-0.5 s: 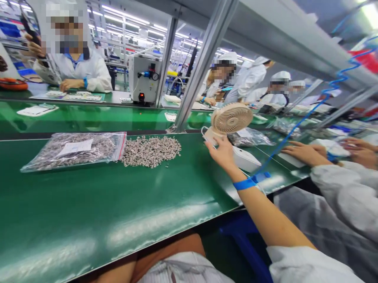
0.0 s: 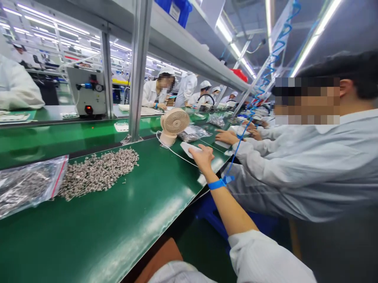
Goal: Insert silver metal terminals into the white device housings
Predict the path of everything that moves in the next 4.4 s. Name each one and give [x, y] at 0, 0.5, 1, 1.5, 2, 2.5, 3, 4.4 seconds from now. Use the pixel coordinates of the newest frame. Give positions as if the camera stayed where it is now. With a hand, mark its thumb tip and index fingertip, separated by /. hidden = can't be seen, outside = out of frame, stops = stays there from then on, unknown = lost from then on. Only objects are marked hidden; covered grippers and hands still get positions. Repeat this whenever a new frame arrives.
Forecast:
white device housing: [190, 149] [114, 258] [96, 262] [137, 222] [118, 228] [121, 232] [123, 229] [125, 224]
small silver metal terminal: hidden hidden hidden hidden [140, 181] [142, 208] stops
right hand: [189, 149]/[196, 145] [145, 282]/[128, 226] [130, 185]/[128, 189] [143, 180]/[140, 184] [142, 181]/[143, 185] [146, 204]/[146, 211] [144, 205]/[144, 213] [149, 210]/[144, 214]

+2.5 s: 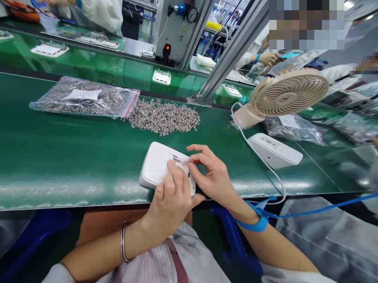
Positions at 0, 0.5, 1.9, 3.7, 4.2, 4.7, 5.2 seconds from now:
white device housing: [167, 168] [168, 167] [169, 167] [25, 136] stops
white device housing: [275, 151] [275, 151] [275, 151] [275, 139] [153, 173] [153, 161] [162, 156]
left hand: [207, 194]/[180, 167] [206, 196]/[181, 166] [196, 186]/[181, 165] [119, 162]/[104, 141] [172, 202]/[161, 193] [151, 185]/[161, 169] [180, 171]/[178, 160]
right hand: [191, 162]/[190, 168] [190, 162]/[187, 167] [193, 168]/[187, 168] [260, 144]/[264, 140] [204, 126]/[199, 125] [198, 118]/[197, 120] [200, 116]/[195, 119]

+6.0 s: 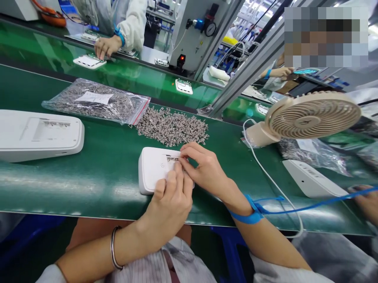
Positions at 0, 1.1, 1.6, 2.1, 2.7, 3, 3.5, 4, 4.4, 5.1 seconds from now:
white device housing: [165, 170] [158, 178] [56, 160] outside [28, 133] stops
white device housing: [312, 180] [312, 180] [312, 180] [322, 185] [157, 179] [153, 180] [162, 179] stops
small silver metal terminal: [179, 158] [172, 162] hidden hidden hidden hidden hidden hidden hidden hidden
small silver metal terminal: hidden hidden hidden hidden hidden hidden [193, 150] [179, 169] [180, 169] [182, 171]
left hand: [184, 189]/[184, 170] [174, 195]/[176, 174] [93, 164]/[81, 157] [67, 126]/[47, 117] [161, 202]/[156, 182] [142, 205]/[133, 187] [176, 204]/[174, 178] [189, 203]/[183, 180] stops
right hand: [182, 156]/[179, 162] [187, 155]/[187, 152] unknown

